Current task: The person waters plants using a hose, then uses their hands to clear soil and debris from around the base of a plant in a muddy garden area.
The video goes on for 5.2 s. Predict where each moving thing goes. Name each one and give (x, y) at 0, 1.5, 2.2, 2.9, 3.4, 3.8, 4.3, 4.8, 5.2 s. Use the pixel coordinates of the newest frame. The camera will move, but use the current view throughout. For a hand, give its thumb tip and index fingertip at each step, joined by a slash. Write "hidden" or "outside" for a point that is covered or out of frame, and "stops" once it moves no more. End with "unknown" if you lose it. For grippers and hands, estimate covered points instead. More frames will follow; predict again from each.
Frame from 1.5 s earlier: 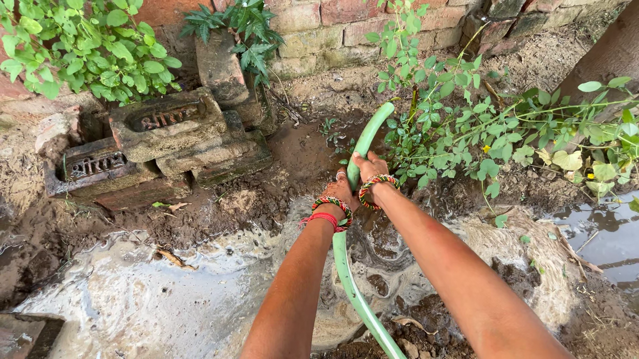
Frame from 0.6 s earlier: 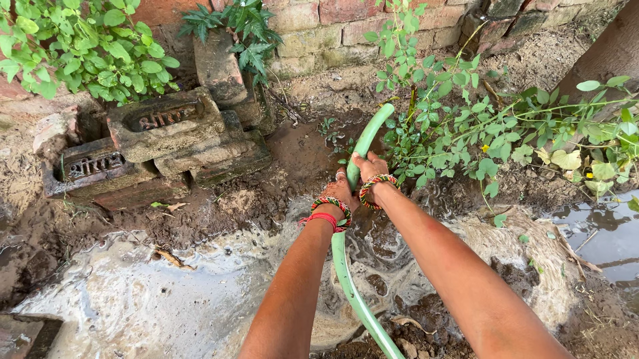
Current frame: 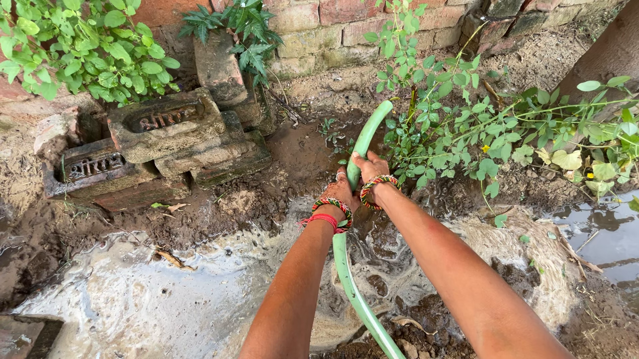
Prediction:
green garden hose: (340, 235) (331, 238) (324, 236) (313, 200) (300, 193) (298, 195) (299, 201) (298, 205) (299, 207)
left hand: (356, 198)/(341, 168) (345, 201)/(324, 172) (334, 201)/(315, 181) (316, 195)/(309, 197) (301, 205)/(299, 197) (300, 204)/(297, 202) (301, 208)/(298, 197) (302, 208)/(299, 196) (303, 209)/(300, 202)
right hand: (354, 153)/(357, 154) (337, 157)/(336, 157) (325, 164)/(323, 161) (340, 202)/(342, 188) (323, 191)/(324, 182) (331, 199)/(333, 182) (351, 213)/(351, 206) (398, 212)/(381, 199) (372, 210)/(369, 208)

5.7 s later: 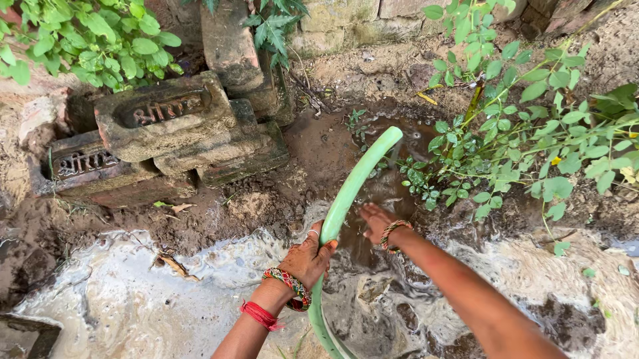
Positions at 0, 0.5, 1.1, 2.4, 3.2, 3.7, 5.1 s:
green garden hose: (329, 235) (330, 233) (330, 237) (339, 221) (336, 228) (339, 231) (363, 239)
left hand: (330, 244)/(330, 224) (334, 240)/(329, 222) (333, 244)/(331, 231) (339, 241)/(333, 220) (336, 243)/(333, 222) (339, 245)/(333, 222) (359, 262)/(345, 252)
right hand: (369, 233)/(364, 208) (379, 242)/(369, 227) (429, 244)/(413, 226) (388, 190)/(393, 180) (384, 225)/(376, 206) (452, 210)/(467, 222) (459, 223)/(473, 213)

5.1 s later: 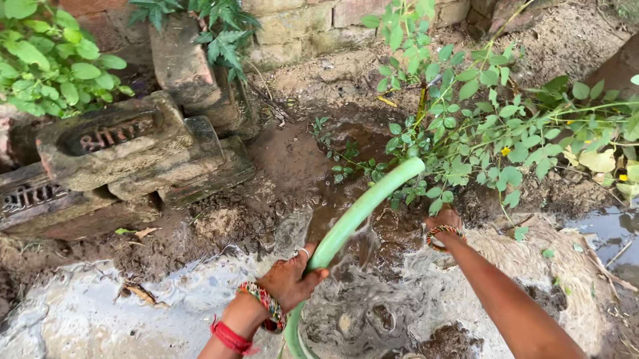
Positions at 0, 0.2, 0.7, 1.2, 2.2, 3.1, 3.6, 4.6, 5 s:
green garden hose: (329, 247) (334, 245) (329, 243) (320, 251) (325, 246) (326, 250) (323, 255) (293, 265) (279, 261)
left hand: (326, 271)/(314, 262) (324, 275)/(315, 260) (315, 277)/(305, 250) (315, 278)/(304, 253) (313, 278)/(307, 254) (318, 277)/(309, 254) (319, 280)/(304, 252) (292, 291)/(284, 281) (280, 281)/(271, 263)
right hand: (430, 220)/(442, 209) (430, 216)/(442, 202) (430, 233)/(446, 222) (434, 245)/(443, 228) (454, 222)/(471, 200) (440, 241)/(450, 218) (433, 274)/(441, 241) (422, 204)/(419, 199) (441, 243)/(459, 233)

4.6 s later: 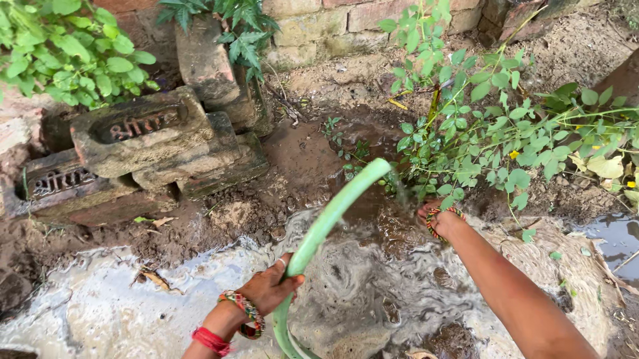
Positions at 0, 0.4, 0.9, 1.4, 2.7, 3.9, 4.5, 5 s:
green garden hose: (304, 253) (289, 250) (285, 244) (287, 245) (293, 253) (302, 247) stops
left hand: (303, 277)/(295, 268) (290, 269)/(281, 252) (290, 258)/(284, 256) (292, 257)/(284, 257) (297, 269)/(289, 261) (304, 263)/(295, 252) stops
right hand: (426, 202)/(423, 197) (444, 239)/(461, 231) (426, 289)/(445, 248) (431, 288)/(424, 271) (420, 240)/(426, 226) (415, 294)/(412, 279) (410, 202)/(405, 199) (468, 240)/(472, 223)

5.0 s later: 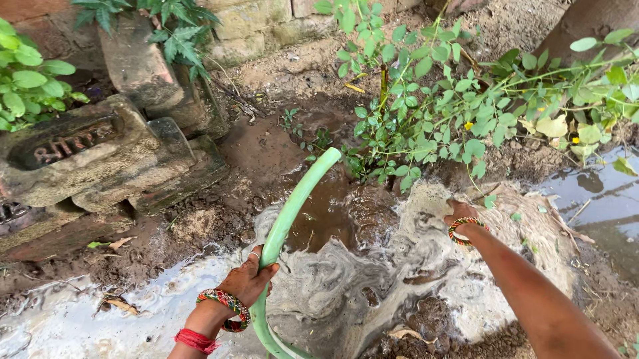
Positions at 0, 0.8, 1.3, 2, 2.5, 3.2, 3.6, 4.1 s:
green garden hose: (272, 247) (276, 248) (274, 249) (276, 249) (274, 250) (266, 252) (252, 255) (241, 261)
left hand: (275, 266)/(268, 255) (281, 267)/(266, 248) (277, 267)/(269, 255) (279, 268)/(268, 262) (277, 269)/(268, 259) (269, 271)/(260, 254) (258, 273)/(252, 270) (248, 277)/(236, 273)
right hand: (442, 217)/(444, 199) (419, 285)/(426, 249) (410, 213)/(403, 214) (365, 205)/(389, 184) (390, 226)/(380, 190) (394, 236)/(388, 211) (408, 301)/(411, 258) (413, 297)/(404, 274)

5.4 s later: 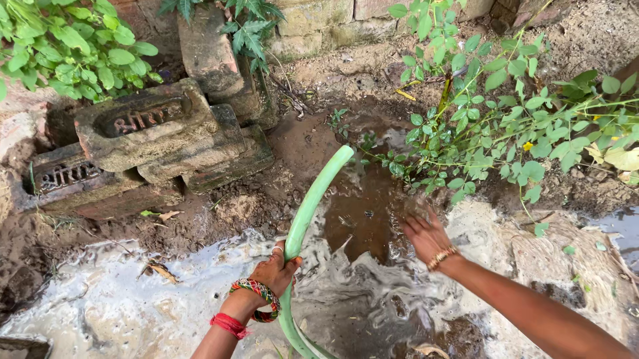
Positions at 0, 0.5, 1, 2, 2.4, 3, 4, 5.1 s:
right hand: (419, 232)/(401, 220) (358, 263)/(354, 214) (370, 277)/(352, 241) (399, 204)/(381, 186) (400, 222)/(389, 206) (334, 222)/(329, 191) (352, 261)/(341, 238) (393, 213)/(388, 199)

